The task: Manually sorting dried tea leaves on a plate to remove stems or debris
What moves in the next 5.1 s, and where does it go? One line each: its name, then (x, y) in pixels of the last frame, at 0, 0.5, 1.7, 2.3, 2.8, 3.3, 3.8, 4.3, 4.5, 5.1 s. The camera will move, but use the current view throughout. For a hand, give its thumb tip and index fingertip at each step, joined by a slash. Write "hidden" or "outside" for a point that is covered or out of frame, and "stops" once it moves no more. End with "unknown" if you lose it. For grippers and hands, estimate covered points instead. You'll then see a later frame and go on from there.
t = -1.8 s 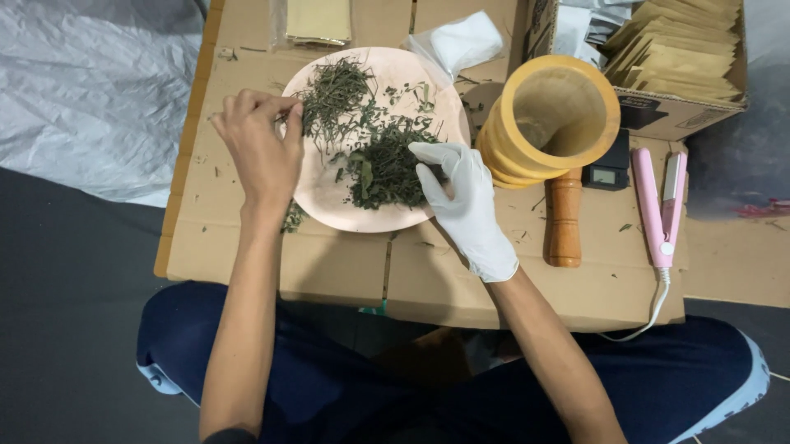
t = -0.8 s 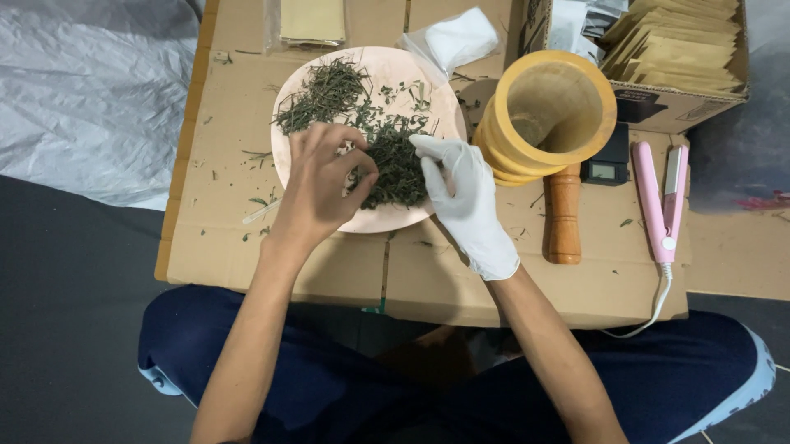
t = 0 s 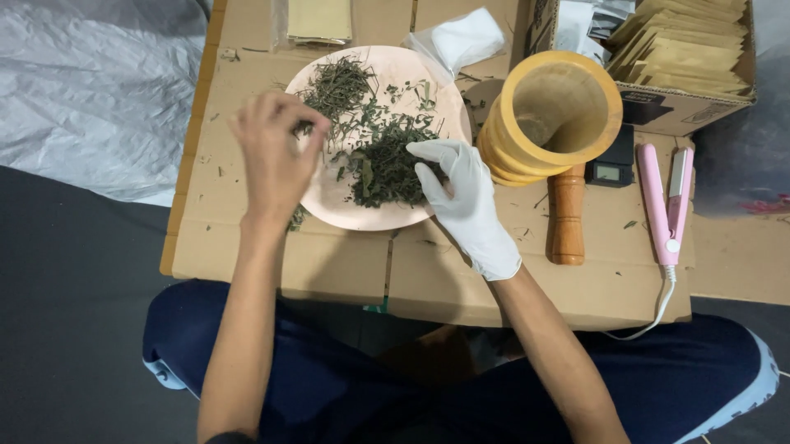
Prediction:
thin dried tea stem: hidden hidden (396, 160) (405, 169) (390, 156) (297, 112) hidden hidden hidden hidden
left hand: (324, 123)/(323, 125) (335, 127)/(332, 124) (393, 160)/(388, 163) (403, 176)/(395, 170) (387, 160)/(383, 163) (293, 114)/(290, 116) (387, 178)/(381, 156) (391, 159)/(386, 158) (394, 161)/(387, 161) (395, 170)/(390, 159)
right hand: (415, 165)/(408, 146) (432, 153)/(422, 136) (414, 169)/(403, 143) (414, 169)/(406, 159) (413, 166)/(409, 150) (424, 159)/(412, 143) (434, 158)/(428, 129) (424, 162)/(420, 133) (417, 165)/(416, 132) (426, 157)/(421, 148)

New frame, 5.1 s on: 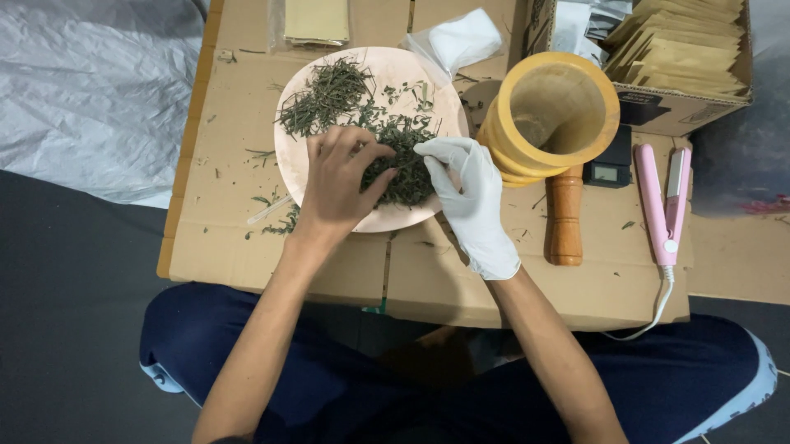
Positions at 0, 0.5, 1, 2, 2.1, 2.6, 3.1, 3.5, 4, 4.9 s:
thin dried tea stem: hidden (407, 171) (405, 159) (410, 165) (410, 165) (410, 170) (413, 173) (409, 180) (332, 136) hidden
left hand: (394, 168)/(389, 157) (401, 179)/(401, 171) (400, 161)/(396, 160) (405, 169)/(405, 168) (405, 170)/(406, 170) (402, 170)/(403, 175) (400, 174)/(404, 180) (399, 182)/(401, 191) (329, 144)/(332, 142) (379, 161)/(372, 147)
right hand: (425, 155)/(420, 146) (423, 160)/(414, 149) (416, 170)/(410, 161) (423, 160)/(411, 151) (420, 165)/(415, 156) (424, 163)/(416, 154) (424, 173)/(420, 157) (422, 180)/(418, 158) (428, 159)/(419, 152) (432, 157)/(420, 130)

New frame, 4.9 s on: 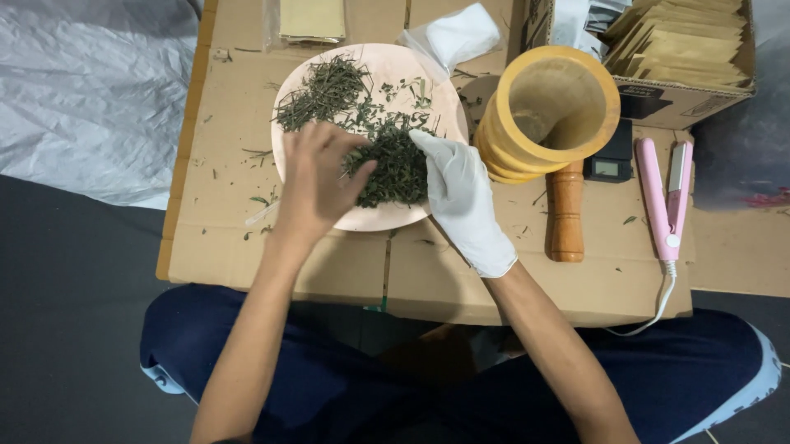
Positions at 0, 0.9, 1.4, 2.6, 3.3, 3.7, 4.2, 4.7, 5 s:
thin dried tea stem: hidden hidden hidden hidden hidden (395, 143) (406, 158) (409, 159) (384, 145)
left hand: (375, 161)/(367, 148) (388, 157)/(386, 158) (382, 157)/(380, 156) (397, 149)/(401, 138) (398, 153)/(394, 145) (390, 145)/(388, 142) (402, 160)/(394, 159) (408, 164)/(401, 162) (381, 146)/(379, 149)
right hand: (426, 156)/(414, 130) (404, 165)/(399, 134) (407, 167)/(398, 146) (433, 163)/(417, 128) (433, 162)/(416, 129) (424, 161)/(414, 129) (411, 166)/(409, 155) (412, 162)/(414, 154) (413, 161)/(413, 147)

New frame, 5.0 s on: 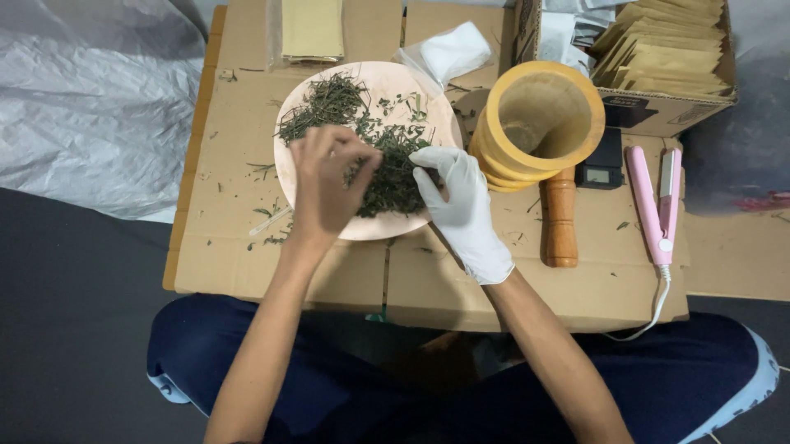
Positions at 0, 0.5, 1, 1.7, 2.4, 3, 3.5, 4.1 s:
thin dried tea stem: (383, 154) (296, 120) hidden hidden hidden hidden hidden hidden
left hand: (380, 155)/(378, 158) (291, 122)/(291, 123) (377, 147)/(384, 135) (395, 143)/(393, 144) (396, 150)/(394, 147) (397, 142)/(390, 145) (405, 169)/(400, 164) (396, 168)/(393, 162)

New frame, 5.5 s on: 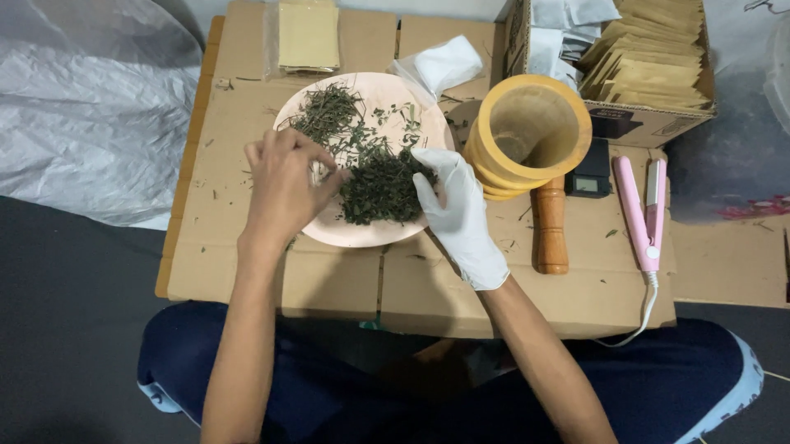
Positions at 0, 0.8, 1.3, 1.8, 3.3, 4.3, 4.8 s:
thin dried tea stem: hidden hidden (385, 170) (400, 181) hidden hidden hidden
left hand: (340, 176)/(332, 172) (365, 192)/(359, 183) (387, 177)/(382, 172) (402, 184)/(395, 181) (372, 160)/(364, 159) (394, 179)/(387, 175) (394, 185)/(391, 167)
right hand: (412, 174)/(415, 152) (411, 176)/(414, 153) (401, 184)/(403, 161) (401, 187)/(400, 184) (413, 182)/(401, 163) (412, 176)/(395, 165) (416, 176)/(403, 158)

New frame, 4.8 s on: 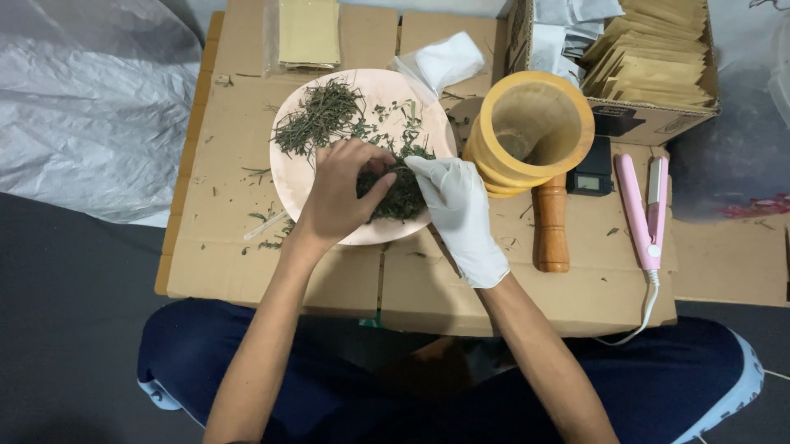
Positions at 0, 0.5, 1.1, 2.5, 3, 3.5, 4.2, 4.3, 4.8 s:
thin dried tea stem: (397, 170) (403, 173) (302, 124) hidden hidden hidden hidden hidden hidden
left hand: (396, 182)/(392, 165) (400, 179)/(397, 173) (299, 130)/(296, 131) (398, 174)/(396, 166) (389, 177)/(384, 169) (394, 182)/(390, 162) (377, 178)/(374, 171) (381, 182)/(377, 172) (374, 179)/(370, 174)
right hand: (418, 174)/(405, 155) (407, 179)/(404, 168) (416, 177)/(404, 163) (413, 176)/(405, 159) (419, 174)/(418, 165) (416, 174)/(416, 165) (414, 177)/(413, 165) (408, 179)/(413, 158) (409, 181)/(409, 176)

